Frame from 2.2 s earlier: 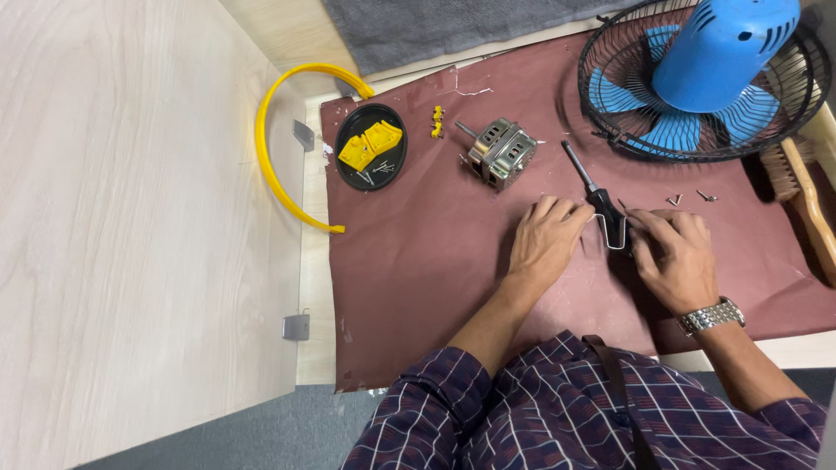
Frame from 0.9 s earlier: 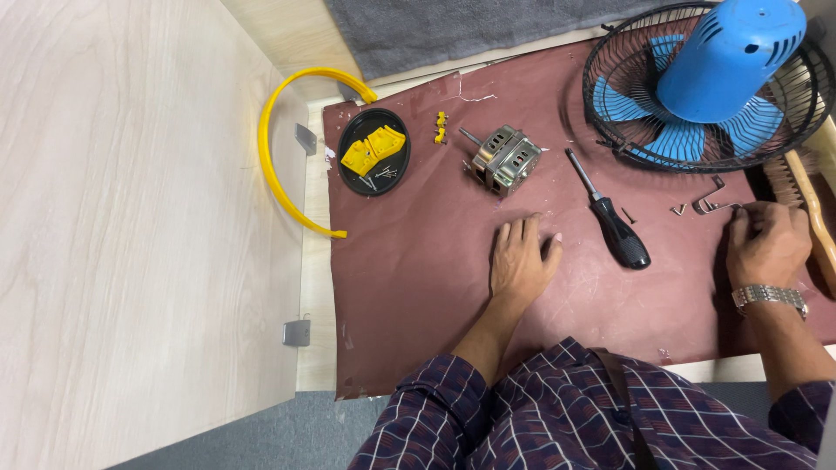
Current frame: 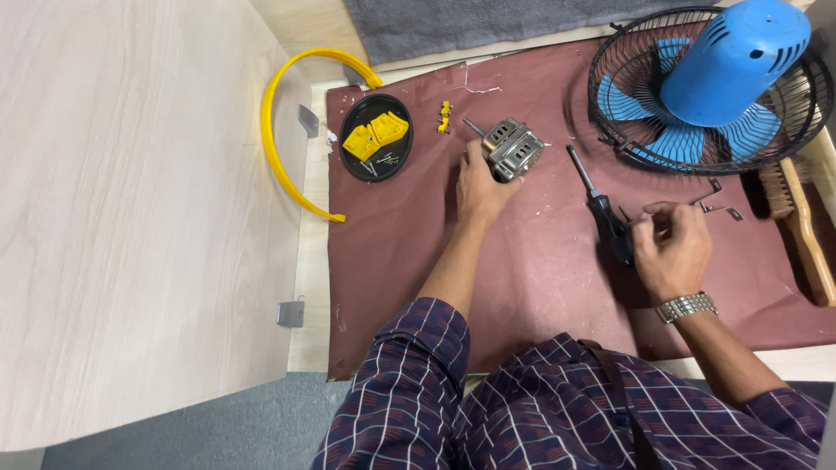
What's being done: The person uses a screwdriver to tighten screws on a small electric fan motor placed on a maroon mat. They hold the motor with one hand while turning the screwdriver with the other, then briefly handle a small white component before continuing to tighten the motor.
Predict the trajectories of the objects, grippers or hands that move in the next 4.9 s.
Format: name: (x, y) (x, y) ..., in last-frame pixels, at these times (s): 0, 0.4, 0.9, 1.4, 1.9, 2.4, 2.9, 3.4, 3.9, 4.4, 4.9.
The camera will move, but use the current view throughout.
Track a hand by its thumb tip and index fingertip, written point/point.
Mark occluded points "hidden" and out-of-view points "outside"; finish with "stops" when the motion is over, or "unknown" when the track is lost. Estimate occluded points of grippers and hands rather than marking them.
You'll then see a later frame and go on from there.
metal fan motor: (511, 150) (545, 185) (550, 200) (567, 212) (530, 196) (521, 195) (518, 197) (517, 192) (502, 160) stops
black-handled screwdriver: (600, 205) (600, 205) (600, 205) (600, 205) (600, 205) (600, 205) (600, 205) (605, 206) (572, 221) (563, 216) (556, 219)
left hand: (522, 179)/(486, 143) (531, 210)/(536, 156) (532, 208)/(570, 189) (548, 241)/(564, 172) (547, 224)/(520, 169) (533, 227)/(522, 169) (526, 222)/(520, 166) (534, 211)/(519, 165) (515, 183)/(511, 136) stops
right hand: (646, 218)/(652, 221) (581, 183)/(568, 192) (578, 183)/(547, 198) (586, 183)/(556, 200) (559, 198)/(534, 216) (541, 223)/(532, 235) (532, 234)/(543, 224) (608, 240)/(631, 217) (585, 241)/(573, 244) (578, 236)/(565, 239) (566, 240)/(555, 245)

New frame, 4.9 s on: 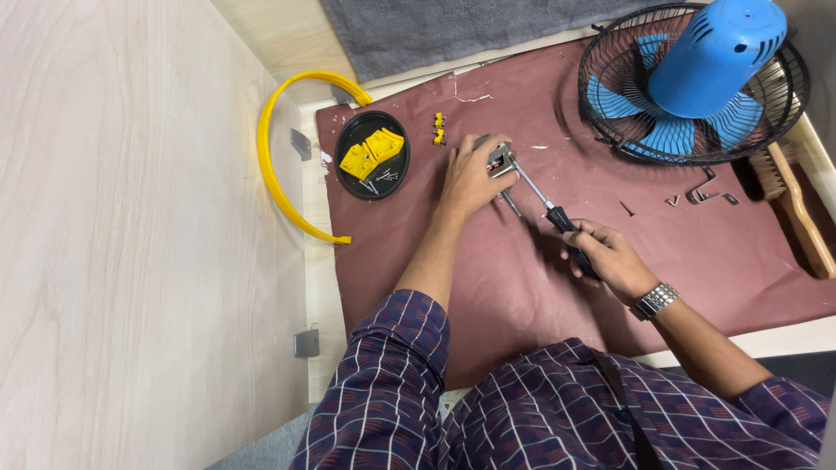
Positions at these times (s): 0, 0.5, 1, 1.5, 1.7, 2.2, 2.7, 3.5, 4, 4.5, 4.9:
right hand: (569, 238)/(559, 242) (573, 236)/(558, 237) (591, 222)/(565, 231) (593, 220)/(567, 229) (586, 224)/(564, 232) stops

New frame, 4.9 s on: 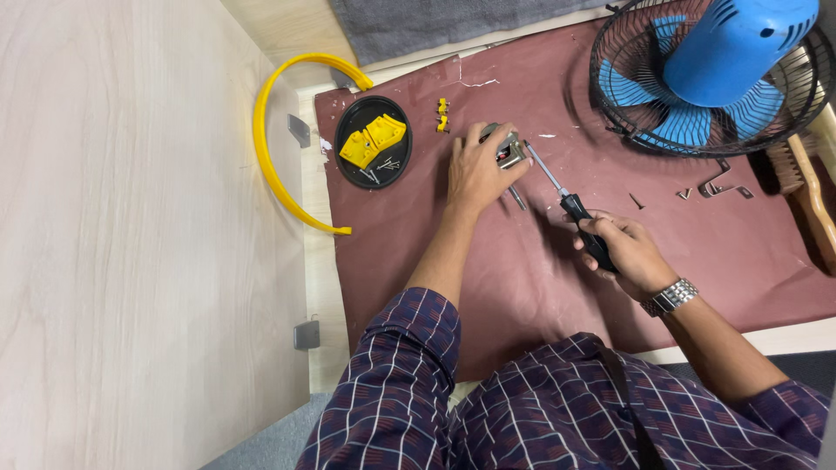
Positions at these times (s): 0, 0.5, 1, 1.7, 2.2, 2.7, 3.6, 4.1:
left hand: (526, 164)/(511, 125) (523, 164)/(511, 126) (525, 169)/(510, 128) (521, 173)/(511, 128) (520, 175)/(508, 129) stops
right hand: (589, 222)/(572, 225) (586, 225)/(562, 225) (600, 203)/(569, 215) (578, 217)/(578, 238) (586, 217)/(573, 228) (583, 215)/(573, 226) (581, 210)/(566, 225) (581, 217)/(566, 228)

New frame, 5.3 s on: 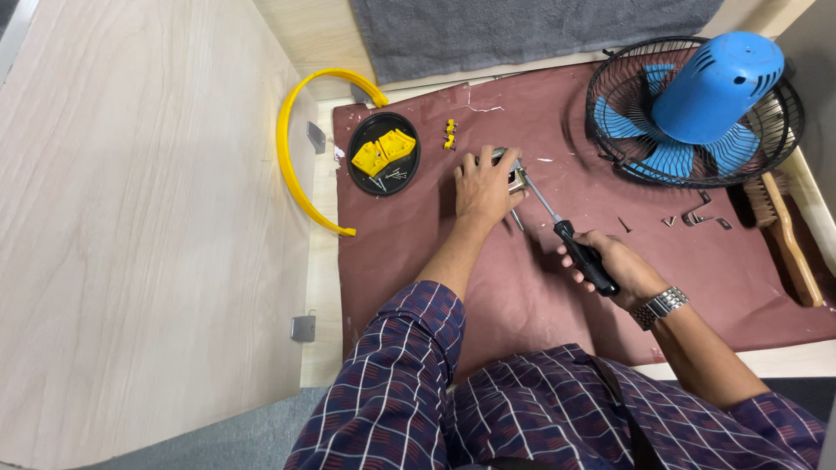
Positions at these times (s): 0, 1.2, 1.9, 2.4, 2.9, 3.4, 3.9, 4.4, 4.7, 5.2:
right hand: (578, 235)/(562, 255) (581, 236)/(571, 247) (589, 233)/(568, 250) (586, 238)/(568, 254) (582, 239)/(570, 250) (588, 240)/(575, 251) (590, 238)/(576, 251) (590, 236)/(579, 249) stops

